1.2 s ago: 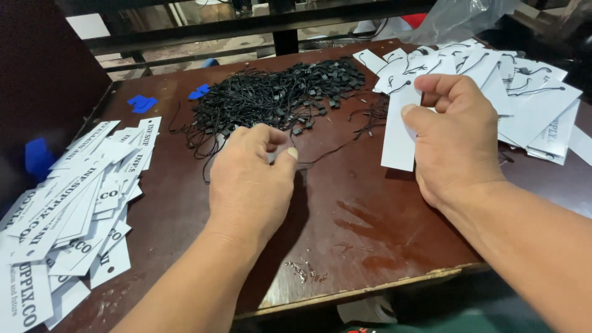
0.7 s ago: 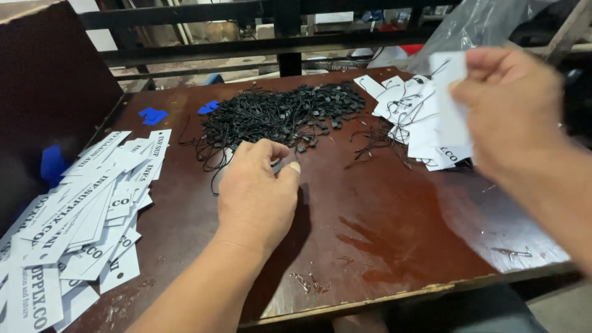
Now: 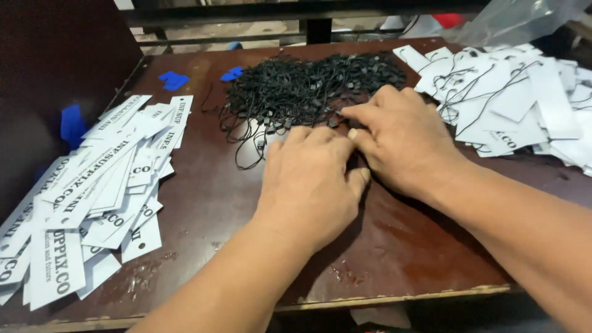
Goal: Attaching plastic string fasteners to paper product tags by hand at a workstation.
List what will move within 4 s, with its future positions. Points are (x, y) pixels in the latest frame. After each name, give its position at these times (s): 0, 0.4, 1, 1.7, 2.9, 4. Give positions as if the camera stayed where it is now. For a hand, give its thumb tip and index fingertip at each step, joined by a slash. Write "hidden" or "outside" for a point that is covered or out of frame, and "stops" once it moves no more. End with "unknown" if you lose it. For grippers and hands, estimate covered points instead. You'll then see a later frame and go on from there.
black string fastener: hidden hidden (351, 115) (353, 136) hidden (348, 132)
left hand: (363, 170)/(350, 158) (339, 123)/(334, 108) (343, 125)/(333, 128) (346, 144)/(370, 108) (291, 100)/(307, 91) (347, 128)/(346, 111)
right hand: (354, 129)/(344, 111) (366, 137)/(367, 141) (360, 131)/(363, 121) (372, 142)/(353, 137) (471, 132)/(460, 117) (359, 136)/(345, 131)

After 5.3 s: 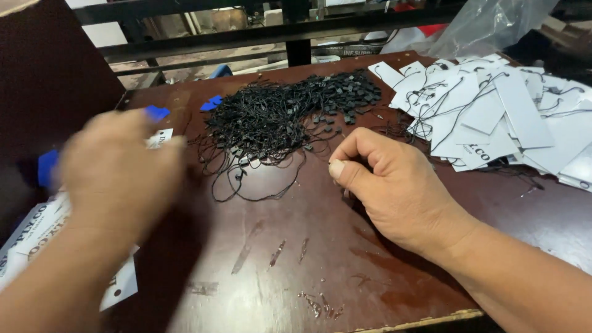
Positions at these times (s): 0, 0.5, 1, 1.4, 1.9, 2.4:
white printed paper tag: hidden (101, 220) (84, 215) (296, 175) (328, 208) (320, 209)
left hand: (174, 141)/(157, 128) (107, 180)/(79, 189) (102, 156)/(91, 172) (278, 146)/(289, 133) (336, 168)/(338, 148) (335, 167)/(342, 148)

